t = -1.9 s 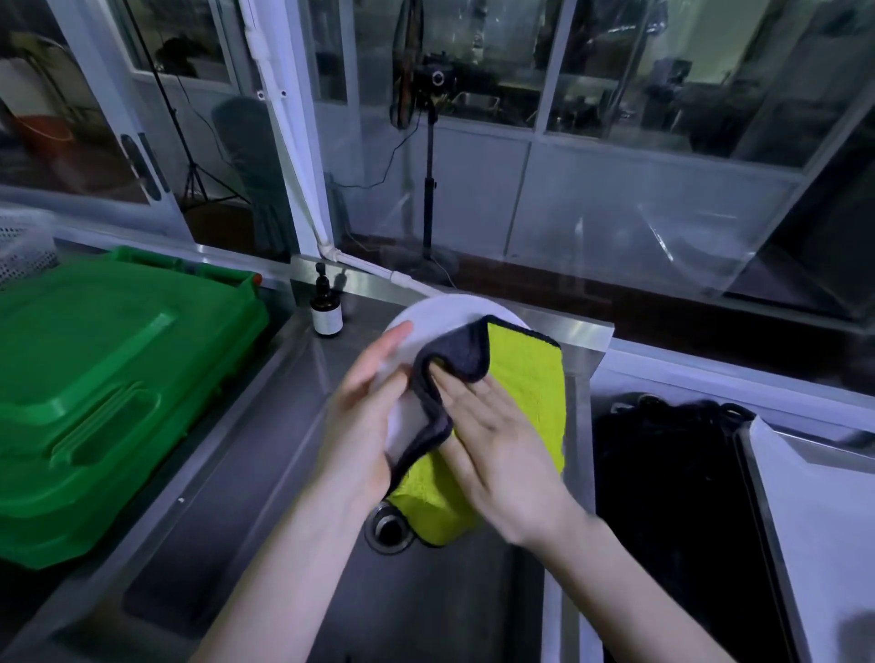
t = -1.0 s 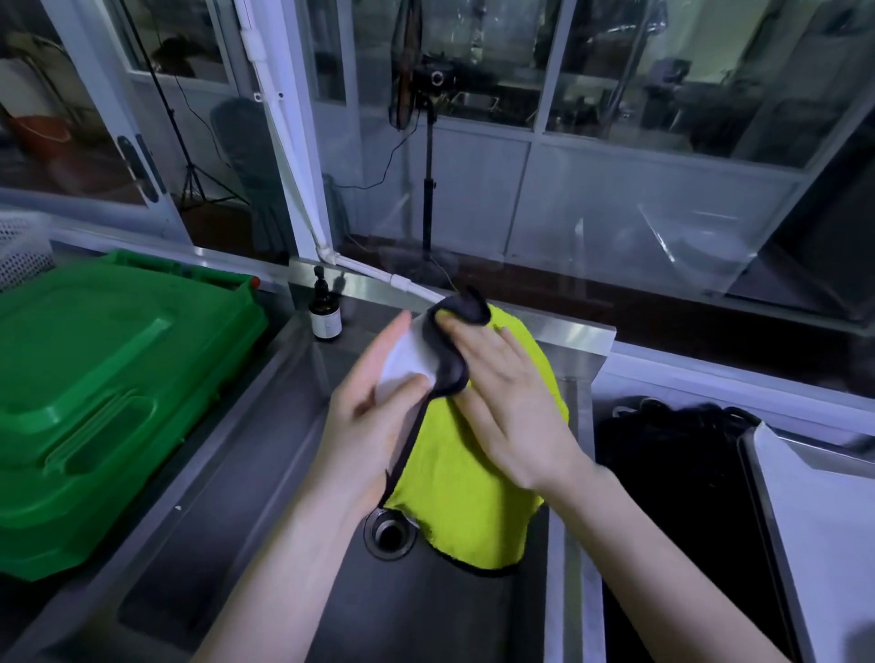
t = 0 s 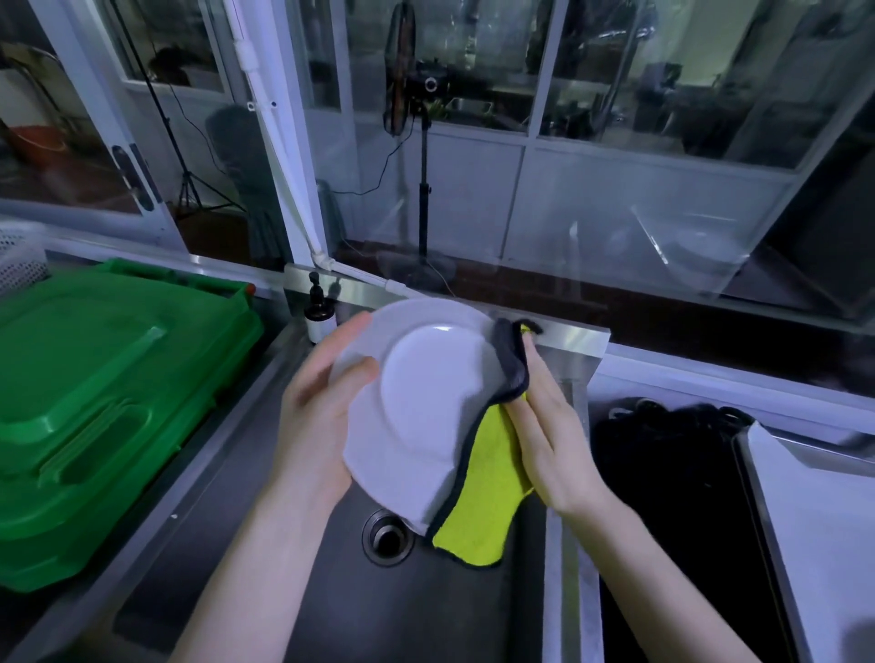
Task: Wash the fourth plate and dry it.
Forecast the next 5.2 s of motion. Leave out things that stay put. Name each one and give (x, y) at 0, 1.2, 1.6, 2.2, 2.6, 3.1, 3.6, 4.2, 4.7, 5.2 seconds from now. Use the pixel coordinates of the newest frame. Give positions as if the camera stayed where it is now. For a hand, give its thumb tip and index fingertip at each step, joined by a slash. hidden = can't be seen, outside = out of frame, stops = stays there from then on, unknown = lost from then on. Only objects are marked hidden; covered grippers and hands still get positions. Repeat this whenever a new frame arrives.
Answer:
round white plate: (435, 406) (435, 403) (450, 463) (428, 416) (415, 403) (407, 412) (438, 416) (588, 444) outside outside
yellow and gray cloth: (492, 448) (516, 470) (490, 444) (451, 450) (439, 458) (486, 512) (470, 497) (615, 592) outside outside
left hand: (375, 366)/(371, 318) (365, 372)/(364, 327) (403, 408)/(381, 327) (380, 387)/(363, 333) (371, 383)/(353, 338) (360, 385)/(348, 350) (386, 383)/(386, 364) (499, 420)/(515, 387) (826, 579)/(861, 552) outside
right hand: (507, 386)/(512, 330) (532, 377)/(534, 327) (430, 406)/(396, 366) (430, 418)/(419, 362) (423, 441)/(420, 385) (503, 470)/(500, 478) (522, 443)/(501, 420) (653, 482)/(669, 534) outside outside

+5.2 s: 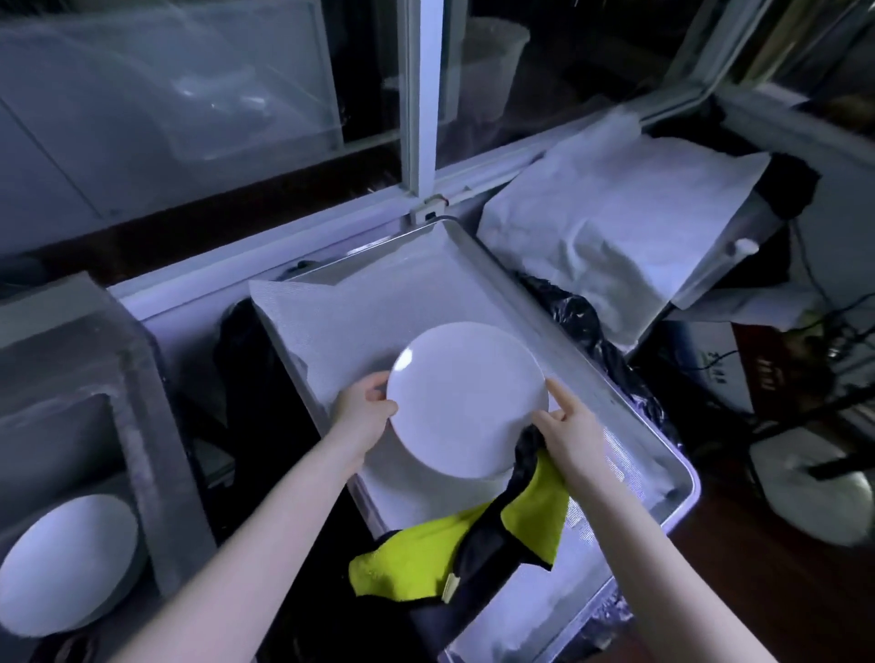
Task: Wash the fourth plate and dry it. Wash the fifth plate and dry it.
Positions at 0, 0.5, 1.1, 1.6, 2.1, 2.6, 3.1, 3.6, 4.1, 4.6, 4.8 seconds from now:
round white plate: (468, 399) (471, 402) (448, 393) stops
round white plate: (67, 563) (67, 563) (67, 563) (67, 563) (67, 563) (62, 561) (46, 566) outside outside outside outside
yellow and gray cloth: (479, 544) (488, 549) (465, 559) (228, 566) (123, 588) (210, 543) (195, 554) (49, 611) outside outside outside
left hand: (385, 414)/(403, 380) (395, 412)/(417, 390) (362, 415)/(369, 392) outside outside (3, 619)/outside outside outside outside outside outside
right hand: (541, 423)/(533, 377) (538, 416)/(534, 388) (464, 411)/(462, 373) (31, 563)/(11, 531) (17, 578)/(26, 548) (114, 550)/(136, 512) (105, 543)/(125, 514) outside/(19, 557) outside outside outside

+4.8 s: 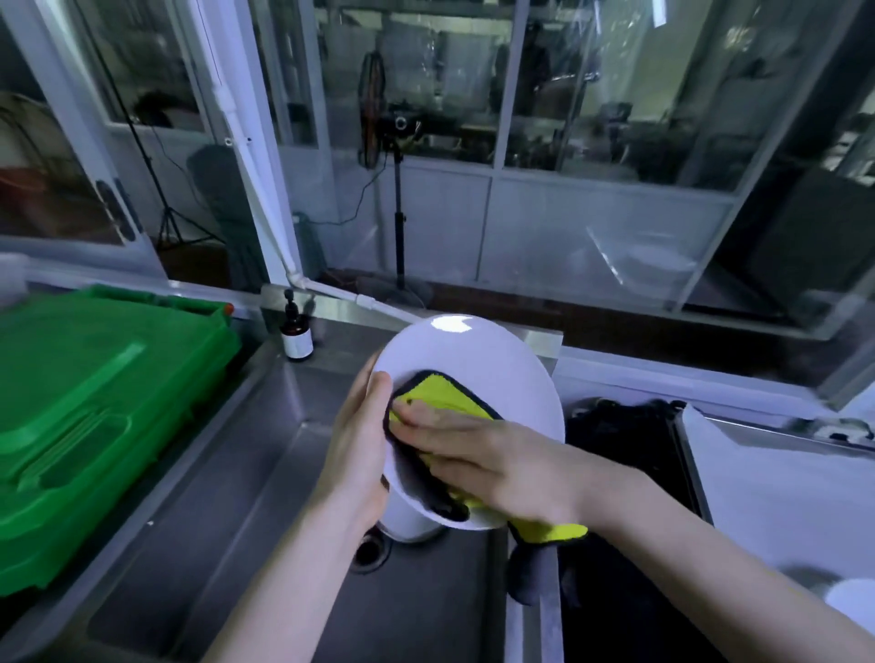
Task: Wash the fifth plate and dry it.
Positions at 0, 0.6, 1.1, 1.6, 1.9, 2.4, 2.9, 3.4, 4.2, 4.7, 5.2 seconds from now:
round white plate: (466, 421) (454, 362) (445, 365) (437, 364) (466, 380) (467, 397) (436, 382) (457, 425) (435, 392) (440, 459) (458, 417)
yellow and gray cloth: (472, 458) (432, 430) (463, 453) (482, 443) (455, 421) (456, 436) (485, 451) (544, 426) (489, 463) (523, 464) (509, 450)
left hand: (383, 374)/(412, 351) (362, 332)/(392, 327) (358, 333)/(364, 290) (344, 322)/(341, 275) (376, 333)/(393, 296) (377, 358)/(394, 319) (343, 350)/(358, 308) (372, 351)/(391, 316) (341, 359)/(357, 323) (412, 350)/(417, 314) (401, 378)/(401, 332)
right hand: (434, 460)/(394, 420) (390, 415)/(377, 355) (429, 422)/(415, 361) (457, 387)/(457, 329) (414, 364)/(412, 303) (401, 392)/(393, 333) (501, 394)/(524, 349) (477, 338)/(485, 337) (508, 387)/(503, 389) (477, 371)/(476, 377) (517, 358)/(516, 367)

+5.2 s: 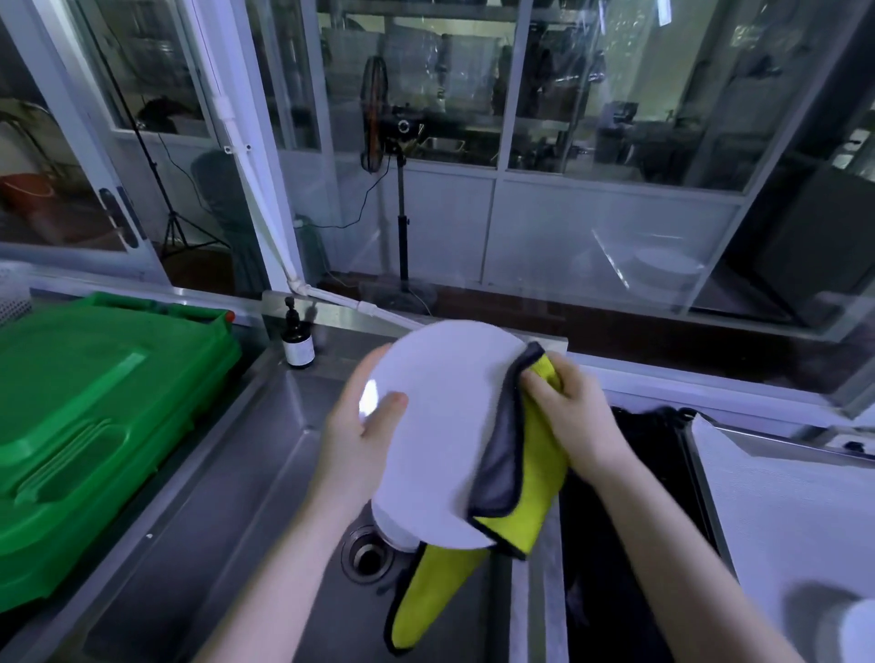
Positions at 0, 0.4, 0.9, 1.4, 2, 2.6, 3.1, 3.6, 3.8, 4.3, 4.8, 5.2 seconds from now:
round white plate: (458, 433) (452, 416) (458, 398) (450, 499) (453, 466) (441, 443) (429, 520) (453, 399) (444, 446) (441, 397) (410, 456) (420, 411)
yellow and gray cloth: (511, 468) (492, 486) (494, 490) (531, 486) (523, 484) (498, 485) (516, 502) (476, 494) (508, 475) (477, 486) (490, 473) (481, 493)
left hand: (400, 393)/(398, 346) (382, 390)/(359, 352) (385, 373)/(365, 335) (442, 395)/(445, 331) (417, 408)/(419, 347) (404, 393)/(405, 331) (430, 444)/(459, 366) (398, 397)/(381, 360) (413, 387)/(419, 341) (367, 389)/(353, 365) (386, 355)/(376, 306) (390, 359)/(391, 371)
right hand: (519, 372)/(518, 381) (524, 419)/(514, 425) (528, 415)/(519, 415) (482, 407)/(492, 420) (500, 388)/(503, 398) (511, 379)/(503, 382) (463, 417)/(458, 418) (522, 399)/(513, 413) (499, 375)/(503, 391) (514, 394)/(505, 411) (463, 379)/(477, 399) (473, 425)/(462, 406)

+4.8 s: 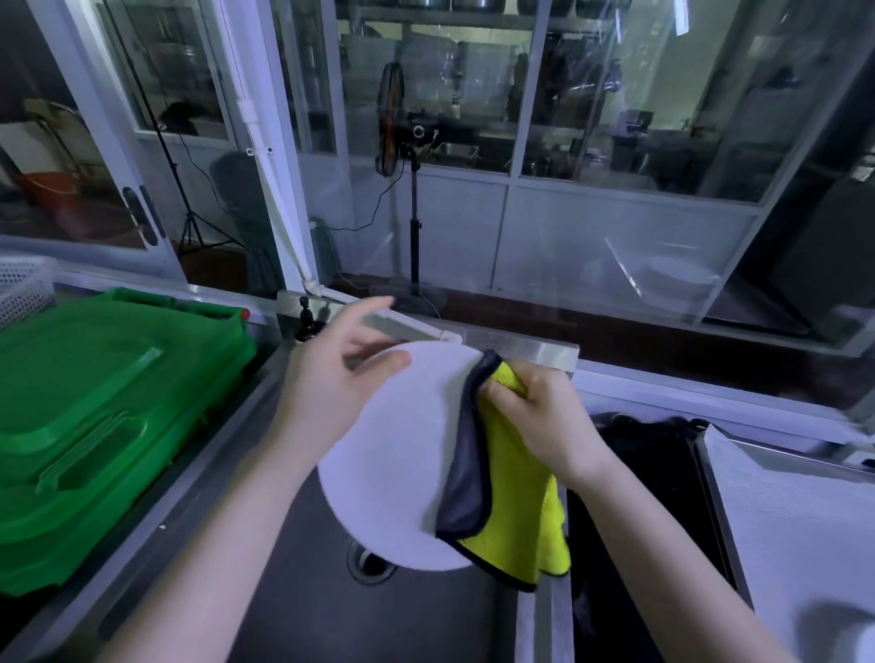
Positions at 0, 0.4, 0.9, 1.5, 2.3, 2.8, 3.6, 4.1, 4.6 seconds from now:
round white plate: (424, 455) (435, 411) (436, 450) (436, 408) (400, 385) (421, 399) (404, 403) (392, 369) (398, 371)
yellow and gray cloth: (503, 474) (494, 494) (452, 484) (450, 464) (443, 471) (442, 465) (446, 460) (410, 488) (400, 509)
left hand: (402, 355)/(394, 306) (406, 359)/(406, 371) (386, 414)/(365, 394) (392, 388)/(369, 386) (351, 365)/(317, 313) (399, 390)/(374, 321) (362, 383)/(342, 324) (342, 345)/(301, 310) (352, 350)/(312, 306)
right hand: (477, 381)/(491, 401) (487, 426)/(476, 407) (431, 479)/(418, 440) (429, 458)/(410, 405) (459, 403)/(455, 352) (435, 375)/(420, 321) (462, 372)/(451, 323) (408, 475)/(396, 413) (403, 492)/(385, 429)

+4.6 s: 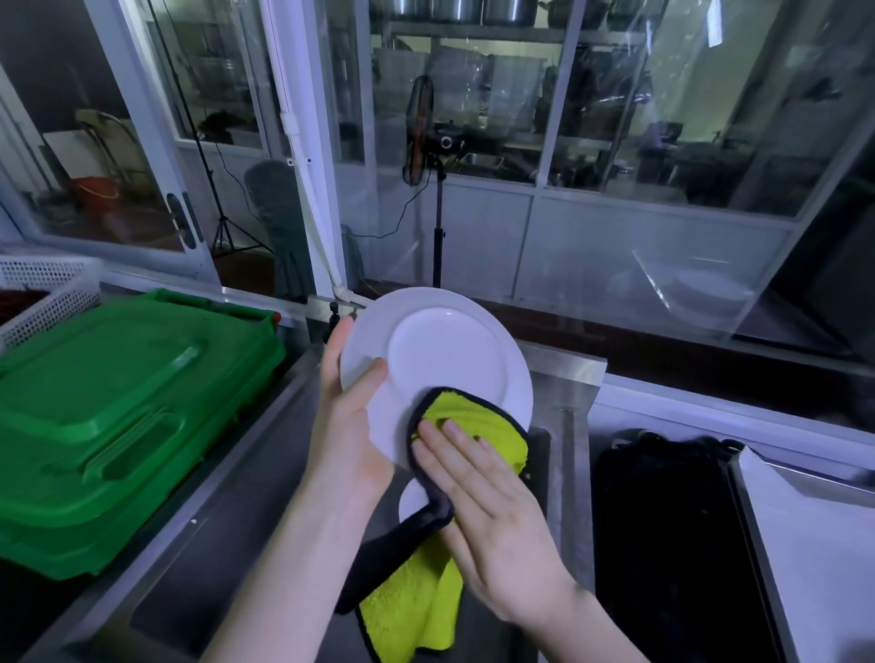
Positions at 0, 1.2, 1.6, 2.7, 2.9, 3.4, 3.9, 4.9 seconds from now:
round white plate: (436, 380) (455, 405) (416, 407) (539, 404) (602, 443) outside outside outside
yellow and gray cloth: (437, 517) (456, 462) (464, 491) (545, 528) (601, 587) outside outside outside
left hand: (393, 358)/(355, 314) (413, 390)/(396, 343) (382, 385)/(363, 356) (479, 381)/(483, 365) (516, 417)/(536, 393) (781, 572)/(830, 562) outside outside
right hand: (440, 500)/(424, 437) (448, 415)/(444, 366) (499, 454)/(479, 431) (596, 436)/(600, 462) (666, 485)/(663, 507) outside outside outside

